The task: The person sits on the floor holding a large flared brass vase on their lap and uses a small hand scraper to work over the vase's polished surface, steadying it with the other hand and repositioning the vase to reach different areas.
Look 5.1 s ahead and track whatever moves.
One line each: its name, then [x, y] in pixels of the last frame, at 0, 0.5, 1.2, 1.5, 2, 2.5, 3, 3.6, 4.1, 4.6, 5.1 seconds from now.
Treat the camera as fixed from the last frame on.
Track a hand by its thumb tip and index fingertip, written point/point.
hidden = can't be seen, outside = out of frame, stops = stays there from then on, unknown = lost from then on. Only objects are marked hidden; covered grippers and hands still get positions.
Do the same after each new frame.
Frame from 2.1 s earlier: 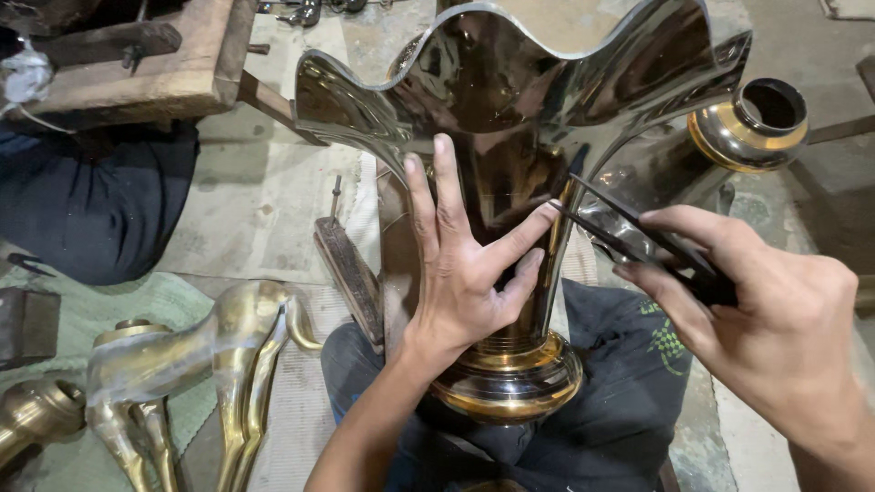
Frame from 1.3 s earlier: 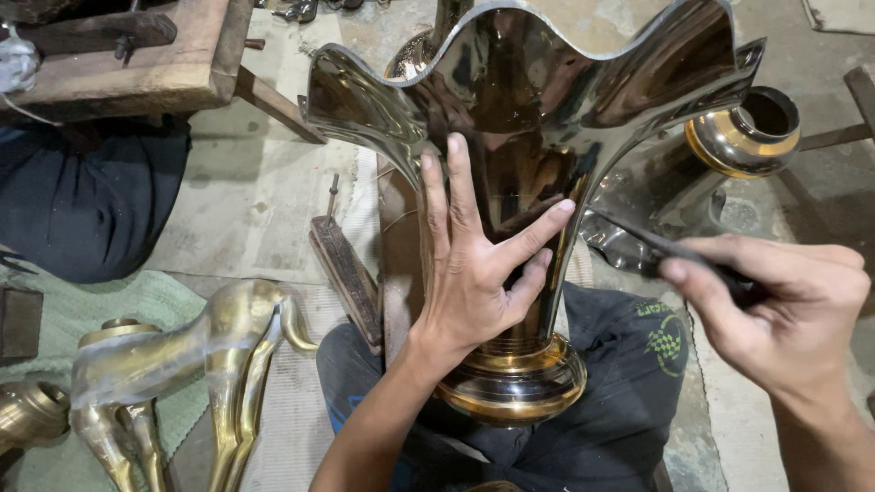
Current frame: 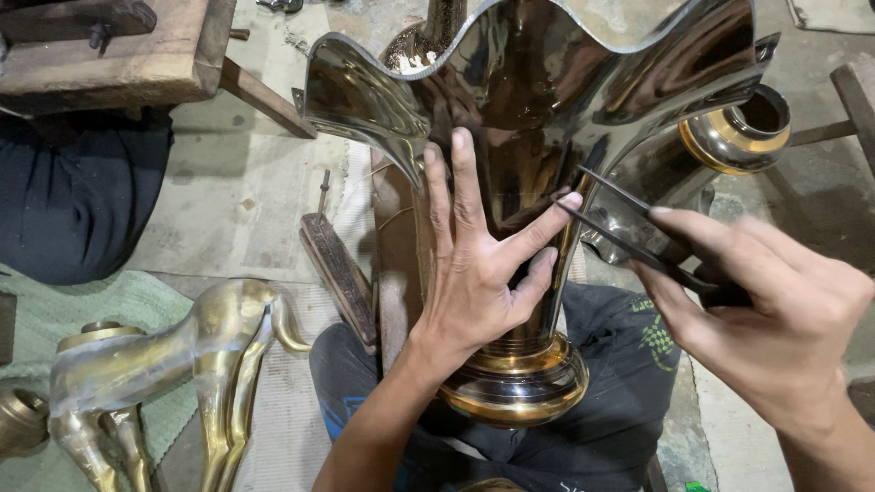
black two-pronged metal divider (scraper): [656, 243] [656, 240] [651, 239] [648, 242] [645, 241] [641, 245] [637, 248] [623, 243] [608, 238] [592, 225] [607, 242]
left hand: [547, 249]/[571, 198] [547, 249]/[572, 203] [548, 249]/[570, 204] [548, 249]/[571, 203] [548, 249]/[570, 201] [547, 250]/[569, 202] [548, 251]/[569, 206] [547, 253]/[566, 211] [556, 295]/[439, 194] [552, 326]/[417, 186] [544, 318]/[420, 188]
right hand: [647, 257]/[667, 199] [667, 253]/[657, 211] [645, 259]/[649, 208] [643, 259]/[647, 211] [642, 261]/[642, 211] [644, 264]/[638, 214] [642, 265]/[633, 219] [643, 278]/[625, 224] [651, 306]/[577, 216] [616, 290]/[586, 193] [644, 303]/[591, 216]

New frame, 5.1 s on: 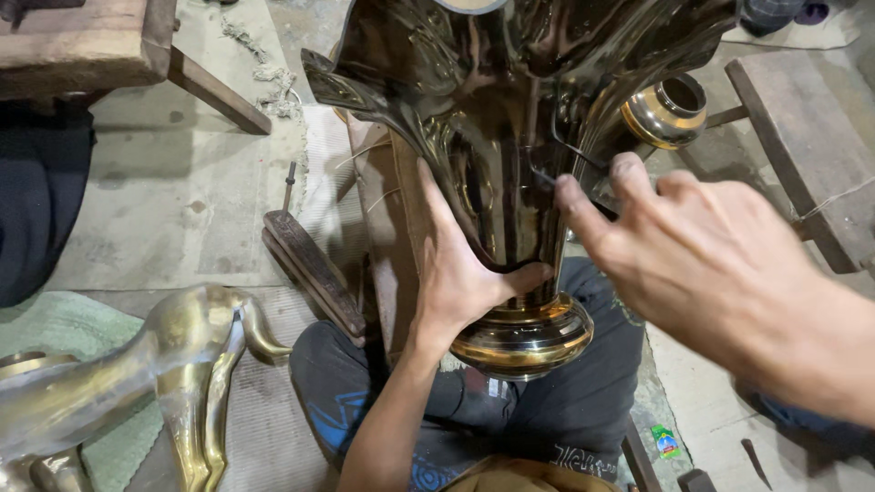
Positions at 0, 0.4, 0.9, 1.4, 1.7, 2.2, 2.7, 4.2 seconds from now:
large flared brass vase: [503, 153] [510, 152] [510, 163] [501, 164] [515, 150] [528, 140] [520, 147] [521, 144]
black two-pronged metal divider (scraper): [599, 191] [611, 192] [610, 202] [669, 183] [671, 212] [655, 246] [655, 197] [635, 186]
left hand: [545, 270]/[415, 159] [542, 271]/[411, 163] [540, 277]/[406, 163] [530, 282]/[407, 186] [560, 256]/[419, 145] [600, 239]/[522, 138] [558, 196]/[484, 104] [561, 175]/[458, 93]
right hand: [635, 240]/[582, 170] [623, 229]/[608, 158] [608, 241]/[609, 167] [659, 206]/[641, 147] [670, 235]/[665, 170] [643, 276]/[657, 212] [663, 204]/[670, 168] [629, 213]/[631, 158]

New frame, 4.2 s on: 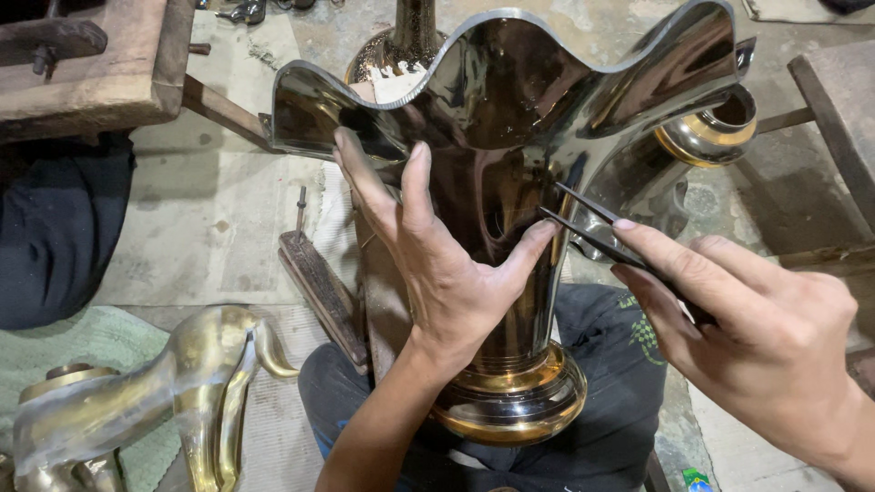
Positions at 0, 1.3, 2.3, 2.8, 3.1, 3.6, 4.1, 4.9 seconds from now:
large flared brass vase: [499, 202] [495, 219] [505, 220] [517, 222] [516, 223] [488, 211] [480, 218] [490, 235]
black two-pronged metal divider (scraper): [632, 250] [601, 258] [617, 234] [630, 233] [631, 230] [808, 150] [637, 110] [548, 172]
left hand: [554, 227]/[415, 160] [505, 104]/[447, 33] [512, 54]/[455, 46] [478, 69]/[448, 18] [492, 48]/[393, 95] [441, 274]/[292, 216] [435, 297]/[423, 221] [528, 303]/[414, 198]
right hand: [627, 277]/[624, 221] [624, 298]/[614, 220] [671, 267]/[595, 212] [656, 273]/[574, 221] [636, 256]/[584, 207] [674, 168]/[714, 105] [601, 85]/[626, 51] [543, 180]/[538, 77]

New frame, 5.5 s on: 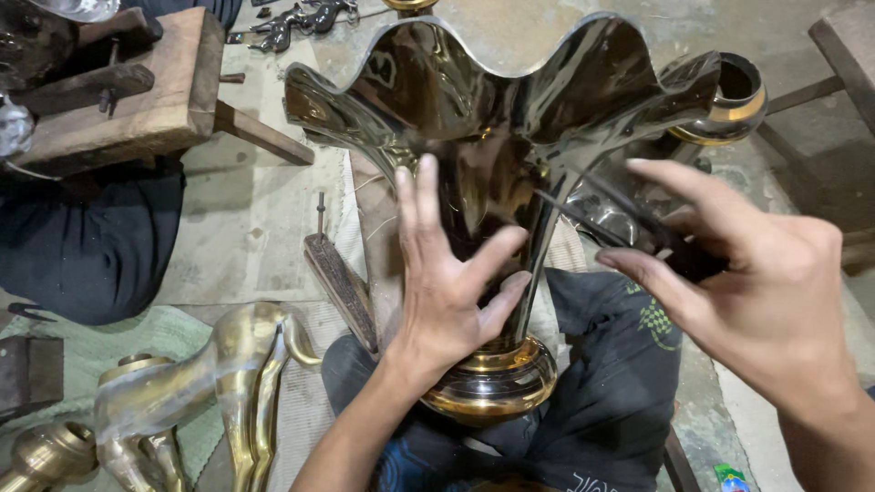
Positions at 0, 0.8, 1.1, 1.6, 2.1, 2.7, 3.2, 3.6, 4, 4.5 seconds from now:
black two-pronged metal divider (scraper): [643, 225] [615, 244] [610, 243] [605, 242] [602, 240] [596, 236] [564, 234] stops
left hand: [522, 277]/[516, 226] [528, 278]/[550, 208] [530, 275]/[551, 207] [531, 275]/[553, 206] [529, 273]/[553, 207] [531, 272]/[555, 207] [543, 267]/[562, 195] [547, 265]/[565, 195] [553, 261]/[565, 198] [530, 276]/[535, 239]
right hand: [613, 256]/[638, 172] [612, 265]/[611, 213] [613, 264]/[607, 217] [614, 268]/[601, 220] [616, 269]/[597, 220] [618, 270]/[592, 217] [604, 306]/[561, 234] [596, 297]/[564, 227] [582, 294]/[557, 224] [600, 290]/[560, 232]

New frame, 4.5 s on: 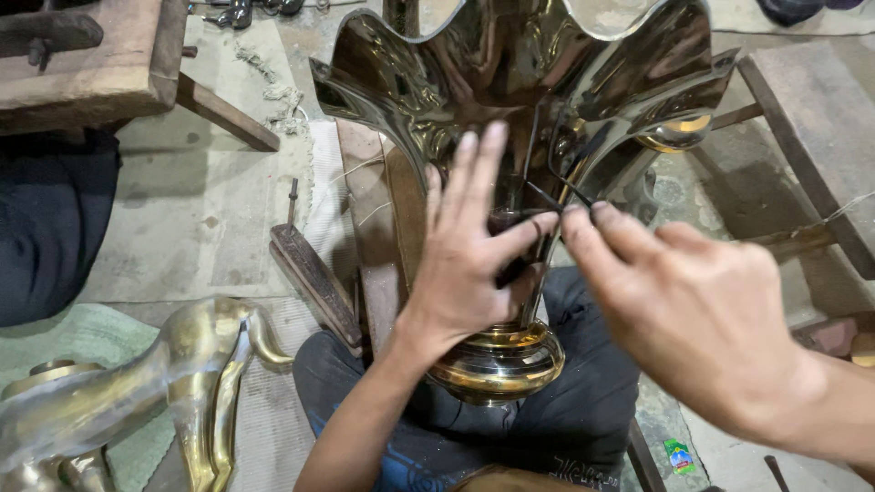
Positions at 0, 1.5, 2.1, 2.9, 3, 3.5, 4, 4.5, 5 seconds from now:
large flared brass vase: [503, 169] [500, 168] [494, 174] [489, 180] [488, 182] [486, 186] stops
black two-pronged metal divider (scraper): [577, 208] [596, 217] [588, 228] [584, 228] [584, 228] [592, 205] [609, 206] [611, 197] [708, 191]
left hand: [535, 256]/[546, 219] [521, 272]/[395, 154] [518, 279]/[392, 159] [515, 289]/[383, 166] [513, 290]/[385, 169] [509, 296]/[386, 167] [504, 296]/[381, 166] [500, 295]/[380, 167] [495, 294]/[392, 181]
right hand: [615, 263]/[580, 209] [647, 256]/[575, 210] [658, 276]/[576, 231] [624, 280]/[586, 202] [632, 272]/[583, 201] [641, 243]/[581, 195] [638, 238]/[578, 191] [633, 229]/[575, 196] [663, 213]/[678, 121]

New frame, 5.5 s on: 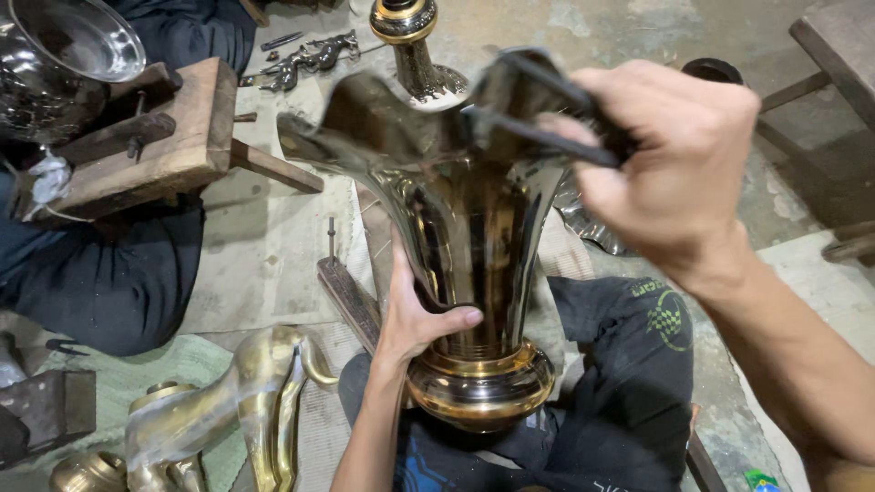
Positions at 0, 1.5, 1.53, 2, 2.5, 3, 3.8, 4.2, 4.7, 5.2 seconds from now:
large flared brass vase: [465, 221] [488, 217] [492, 217] [509, 213] stops
black two-pronged metal divider (scraper): [561, 120] [584, 205] [602, 214] [660, 277] [643, 264] [642, 262] [640, 264] [638, 266] [611, 250] [601, 256]
left hand: [473, 319]/[405, 215] [526, 326]/[514, 227] [527, 325]/[520, 232] [536, 312]/[563, 232] [535, 305]/[567, 230] [535, 305]/[568, 231] [534, 304]/[568, 232] [534, 304]/[568, 231] [536, 306]/[569, 229] [540, 298]/[576, 219]
right hand: [553, 114]/[571, 91] [566, 202]/[570, 150] [583, 221]/[588, 169] [644, 294]/[683, 250] [628, 277]/[648, 241] [628, 273]/[644, 236] [629, 274]/[644, 238] [630, 276]/[643, 240] [637, 283]/[621, 240] [625, 304]/[587, 244]

